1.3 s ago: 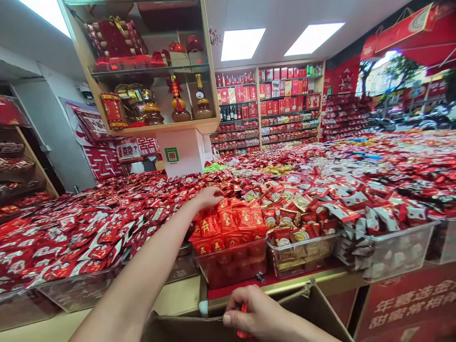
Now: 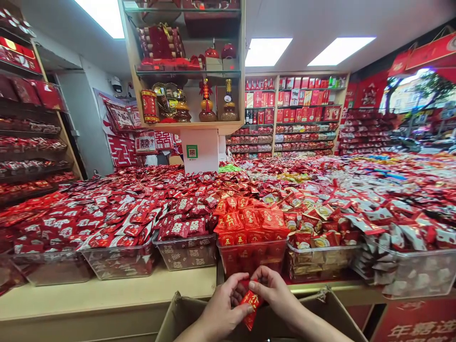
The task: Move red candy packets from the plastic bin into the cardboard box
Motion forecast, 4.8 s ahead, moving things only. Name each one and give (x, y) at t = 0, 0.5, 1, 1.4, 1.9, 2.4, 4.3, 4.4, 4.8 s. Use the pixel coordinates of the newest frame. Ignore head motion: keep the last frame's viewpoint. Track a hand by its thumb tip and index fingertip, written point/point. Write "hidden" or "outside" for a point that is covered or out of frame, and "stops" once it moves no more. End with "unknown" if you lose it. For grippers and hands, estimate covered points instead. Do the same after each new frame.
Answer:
red candy packet with gold lettering: (250, 306) (250, 293) (250, 292) (251, 286) (250, 284) (263, 255) hidden hidden hidden
left hand: (252, 308)/(252, 278) (252, 300)/(250, 277) (250, 297)/(250, 275) (250, 294)/(247, 275) (250, 298)/(247, 274) (248, 297)/(248, 278) outside unknown
right hand: (248, 281)/(255, 284) (255, 270)/(258, 280) (254, 273)/(256, 277) (253, 277)/(256, 277) (252, 291)/(251, 276) (271, 257)/(266, 239) outside outside (246, 293)/(245, 293)

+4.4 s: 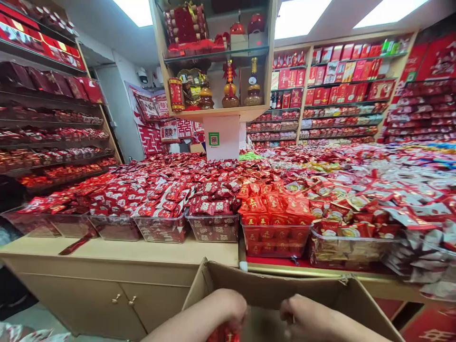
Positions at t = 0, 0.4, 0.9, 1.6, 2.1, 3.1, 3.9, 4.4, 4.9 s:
red candy packet with gold lettering: hidden (270, 266) (268, 261) (267, 266) (263, 273) (294, 179) hidden hidden hidden
right hand: (294, 341)/(284, 328) (269, 264)/(266, 265) (269, 258)/(264, 263) (272, 261)/(274, 261) (265, 273)/(263, 267) (298, 186)/(294, 173) (282, 205)/(283, 209) unknown

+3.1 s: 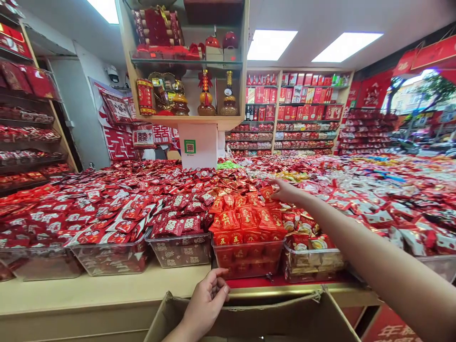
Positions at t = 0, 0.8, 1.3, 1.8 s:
left hand: (228, 285)/(230, 273) (242, 337)/(246, 332) unknown
right hand: (272, 199)/(269, 185) (255, 223)/(256, 227) unknown

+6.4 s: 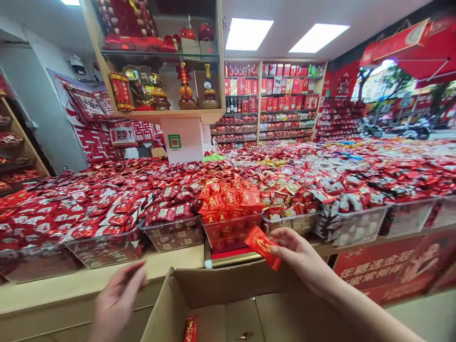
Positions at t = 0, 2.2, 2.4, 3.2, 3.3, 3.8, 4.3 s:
red candy packet with gold lettering: (264, 247) (231, 281) (236, 259) (234, 270) (235, 270) (250, 176) (248, 181)
red candy packet with gold lettering: hidden hidden hidden (215, 318) (218, 313) (222, 295) (223, 298)
right hand: (272, 248)/(274, 240) (240, 284)/(235, 278) (239, 263)/(240, 256) (235, 271)/(238, 265) (235, 270)/(238, 264) (253, 177)/(253, 173) (249, 181)/(251, 179)

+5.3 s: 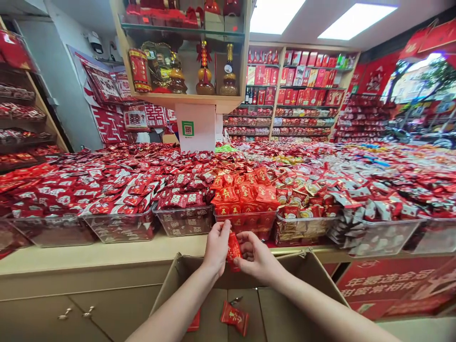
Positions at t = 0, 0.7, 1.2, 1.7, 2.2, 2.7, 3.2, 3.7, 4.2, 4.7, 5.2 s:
red candy packet with gold lettering: (233, 251) (237, 239) (235, 251) (240, 246) (259, 172) (244, 169) (242, 177) hidden hidden hidden hidden
red candy packet with gold lettering: (235, 318) (235, 318) (235, 318) (235, 318) hidden hidden hidden (227, 293) (233, 265) (241, 234) (239, 235)
left hand: (227, 221)/(229, 227) (236, 244)/(230, 246) (239, 249)/(234, 232) (241, 259)/(238, 239) (239, 259)/(238, 251) (237, 259)/(237, 252) (238, 258)/(237, 251) (270, 307)/(270, 310) (257, 269)/(260, 267) (242, 246)/(236, 226) (238, 248)/(232, 244)
right hand: (234, 260)/(237, 241) (239, 251)/(240, 247) (239, 245)/(238, 241) (243, 240)/(244, 244) (263, 170)/(263, 175) (246, 166)/(248, 168) (241, 172)/(243, 171) (228, 244)/(227, 246) (242, 285)/(246, 290) (241, 235)/(243, 235) (239, 245)/(241, 240)

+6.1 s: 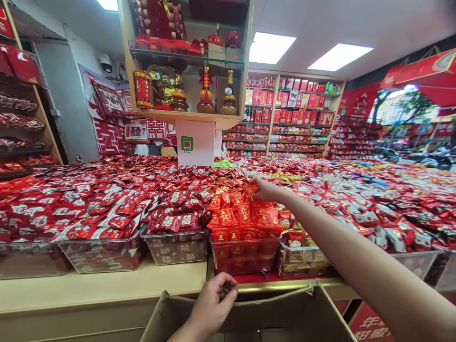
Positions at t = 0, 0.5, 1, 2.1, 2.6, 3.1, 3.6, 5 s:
red candy packet with gold lettering: hidden hidden hidden hidden (247, 270) (236, 280) (238, 283) (266, 188)
left hand: (236, 291)/(237, 289) (236, 291)/(238, 292) (237, 291)/(238, 294) outside (245, 279)/(235, 258) (228, 274)/(219, 258) (232, 284)/(226, 268) (236, 292)/(237, 285)
right hand: (255, 197)/(251, 184) (258, 212)/(255, 197) (262, 222)/(260, 215) outside (253, 263)/(253, 246) (240, 294)/(243, 279) (239, 295)/(242, 286) (262, 191)/(270, 191)

